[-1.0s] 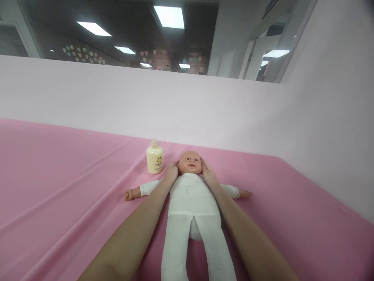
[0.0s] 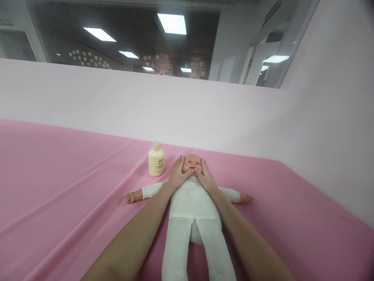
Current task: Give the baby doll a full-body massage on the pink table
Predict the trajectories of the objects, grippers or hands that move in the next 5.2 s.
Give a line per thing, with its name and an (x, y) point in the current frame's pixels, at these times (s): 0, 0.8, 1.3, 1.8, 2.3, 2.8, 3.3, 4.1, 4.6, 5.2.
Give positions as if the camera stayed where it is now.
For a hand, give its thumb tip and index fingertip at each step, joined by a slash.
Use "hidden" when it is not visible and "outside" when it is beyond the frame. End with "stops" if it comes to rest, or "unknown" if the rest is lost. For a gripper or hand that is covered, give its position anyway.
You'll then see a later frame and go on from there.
baby doll in white onesie: (194, 205) (193, 203) (192, 202) (196, 213) (195, 214) (194, 220) (193, 218) (193, 217) (192, 212) (192, 210)
right hand: (195, 168)/(202, 158) (190, 164)/(183, 151) (162, 165)/(158, 151) (180, 215)/(173, 191) (184, 245)/(176, 218) (188, 275)/(178, 239) (197, 228)/(204, 203) (188, 203)/(186, 184) (191, 200)/(189, 183) (193, 197)/(204, 185)

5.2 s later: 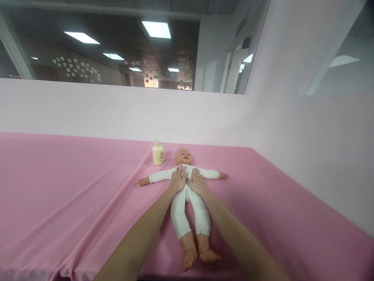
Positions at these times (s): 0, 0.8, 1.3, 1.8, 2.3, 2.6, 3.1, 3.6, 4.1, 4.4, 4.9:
right hand: (187, 177)/(194, 169) (184, 190)/(177, 196) (181, 190)/(177, 189) (178, 174)/(173, 176) (183, 172)/(184, 167) (184, 176)/(191, 170) (182, 184)/(178, 182) (184, 183)/(182, 193) (190, 171)/(186, 172) (185, 174)/(181, 169) (201, 172)/(204, 170)

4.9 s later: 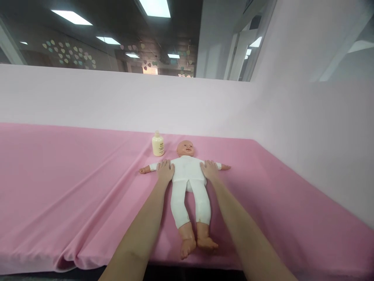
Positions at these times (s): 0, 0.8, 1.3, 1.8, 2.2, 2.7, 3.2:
left hand: (172, 164)/(169, 160) (168, 166)/(163, 159) (168, 166)/(163, 159) (168, 166)/(163, 160) (168, 166)/(163, 160) (169, 164)/(170, 160) (176, 165)/(174, 170)
right hand: (201, 163)/(204, 162) (175, 184)/(172, 176) (178, 201)/(172, 191) (189, 196)/(189, 180) (166, 200)/(162, 189) (187, 191)/(190, 177) (195, 183)/(201, 176)

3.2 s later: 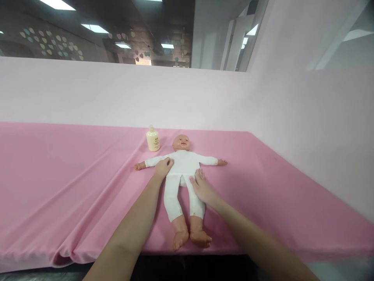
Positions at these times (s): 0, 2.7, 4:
left hand: (172, 160)/(171, 165) (158, 152)/(155, 150) (165, 154)/(155, 148)
right hand: (191, 176)/(198, 170) (212, 154)/(224, 150) (205, 155)/(218, 144)

